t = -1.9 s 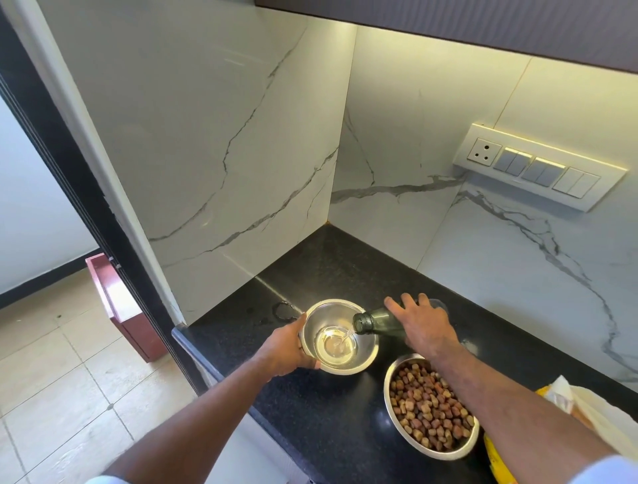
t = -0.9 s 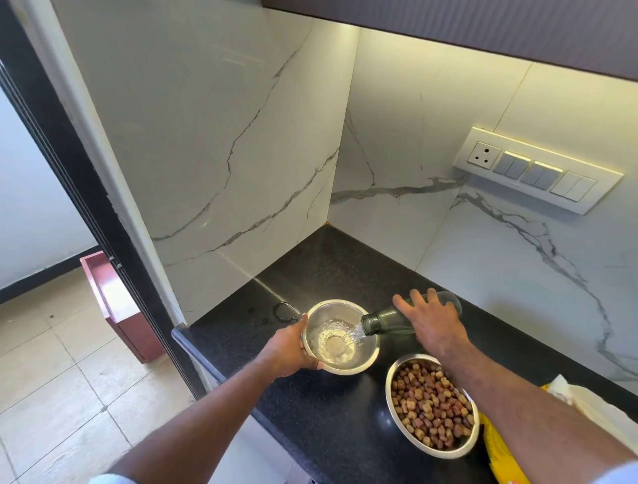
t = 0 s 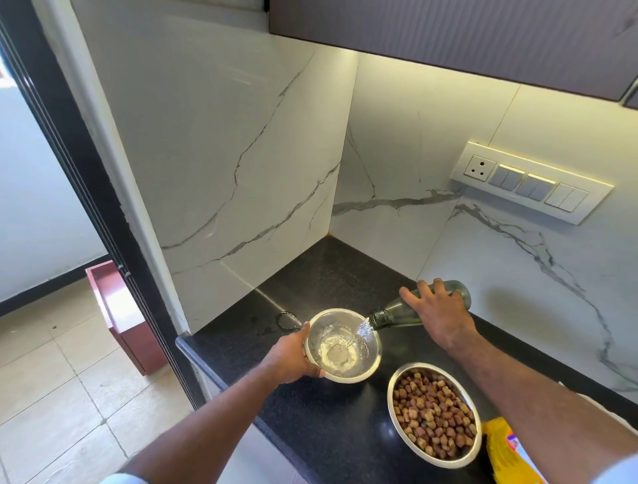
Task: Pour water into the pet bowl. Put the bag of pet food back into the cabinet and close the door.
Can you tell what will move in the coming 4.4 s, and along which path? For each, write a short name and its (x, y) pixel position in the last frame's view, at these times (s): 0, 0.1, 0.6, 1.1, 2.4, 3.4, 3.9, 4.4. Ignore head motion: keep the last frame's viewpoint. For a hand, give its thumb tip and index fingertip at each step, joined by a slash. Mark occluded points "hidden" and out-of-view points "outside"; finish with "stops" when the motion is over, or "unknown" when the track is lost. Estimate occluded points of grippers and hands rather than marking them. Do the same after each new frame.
dark green water bottle: (421, 307) (423, 304) (432, 297) (435, 293) (432, 303) (488, 316) (489, 316) (490, 323)
left hand: (326, 374)/(313, 326) (325, 374)/(312, 326) (325, 374)/(313, 329) (326, 377)/(312, 327) (361, 320)/(348, 286) (446, 321)/(437, 299) (441, 307)/(431, 285) (439, 243)/(429, 215)
right hand: (424, 328)/(404, 285) (427, 327)/(406, 283) (439, 319)/(416, 276) (441, 317)/(418, 274) (409, 320)/(439, 287) (462, 324)/(498, 316) (461, 318)/(512, 316) (468, 249)/(530, 235)

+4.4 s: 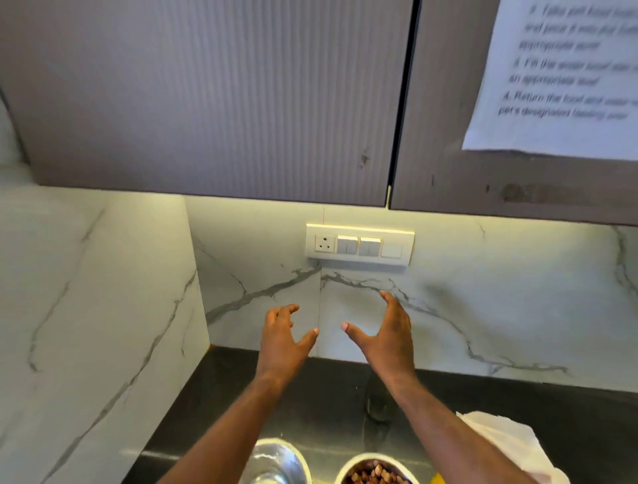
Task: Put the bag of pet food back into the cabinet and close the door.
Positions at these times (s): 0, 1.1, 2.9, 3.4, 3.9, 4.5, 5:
yellow pet food bag: (503, 454) (503, 454) (503, 454) (503, 454) (503, 454) outside outside
brown cabinet door labeled WS 19: (209, 98) outside outside outside stops
left hand: (317, 329)/(298, 303) (223, 235)/(144, 157) unknown
right hand: (342, 325)/(381, 292) (209, 219)/(288, 188) unknown

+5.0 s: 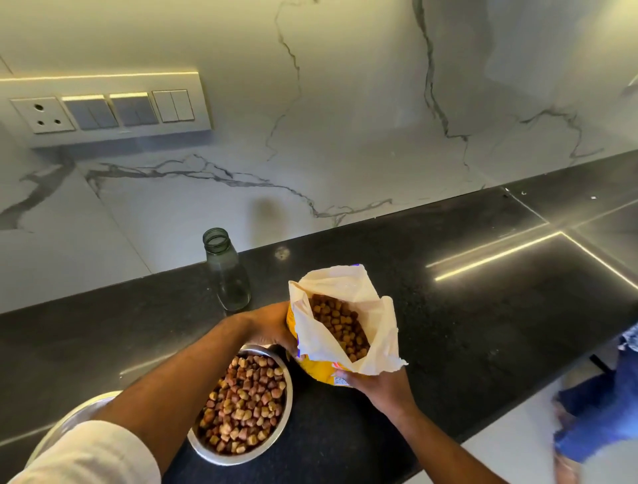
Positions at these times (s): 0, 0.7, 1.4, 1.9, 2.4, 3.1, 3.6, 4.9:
yellow pet food bag: (341, 329) (356, 314) hidden hidden hidden hidden hidden hidden
left hand: (301, 355)/(316, 320) (282, 334)/(298, 304) unknown
right hand: (337, 383)/(363, 344) (367, 359)/(372, 322) unknown

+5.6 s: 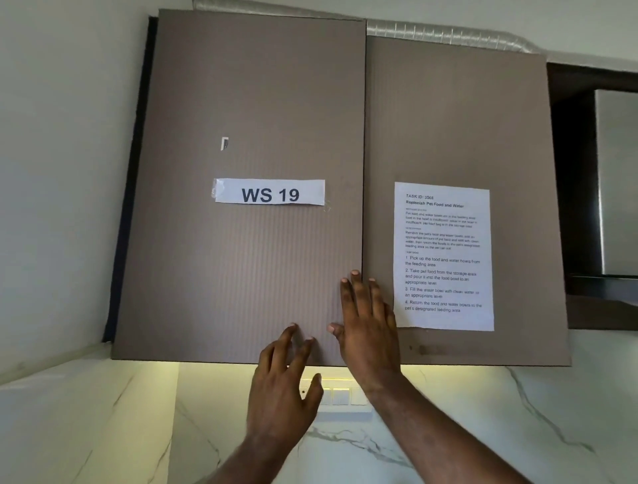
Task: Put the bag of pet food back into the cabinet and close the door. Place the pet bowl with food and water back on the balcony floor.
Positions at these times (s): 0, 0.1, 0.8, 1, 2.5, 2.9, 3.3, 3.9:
brown cabinet door labeled WS 19: (247, 190) (246, 189) (245, 228) (249, 357) stops
left hand: (318, 381)/(311, 342) (317, 379)/(310, 341) (317, 391)/(302, 352) (309, 430)/(285, 394) outside outside outside unknown
right hand: (328, 330)/(347, 281) (329, 330)/(348, 284) (328, 356)/(355, 310) (333, 399)/(362, 352) outside outside outside outside

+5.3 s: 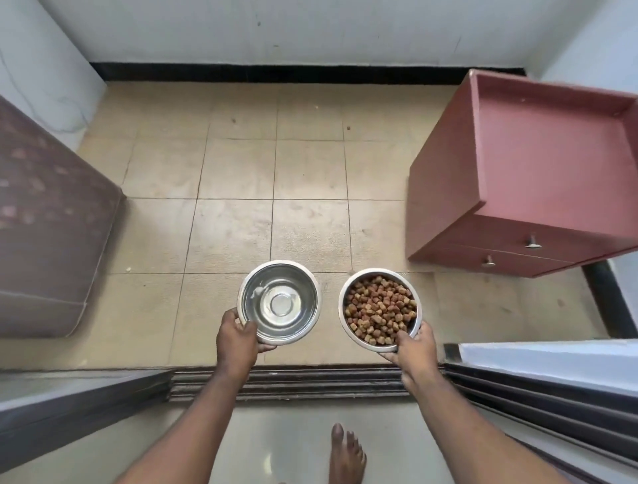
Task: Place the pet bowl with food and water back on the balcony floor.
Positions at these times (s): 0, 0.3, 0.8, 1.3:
steel bowl of kibble: (380, 309) (363, 305) (352, 306) (351, 305)
left hand: (248, 327)/(245, 312) (270, 324)/(264, 313) (272, 320)/(267, 311) (279, 305)/(258, 300)
right hand: (396, 338)/(404, 318) (374, 328)/(381, 311) (359, 327)/(367, 312) (363, 315)/(380, 303)

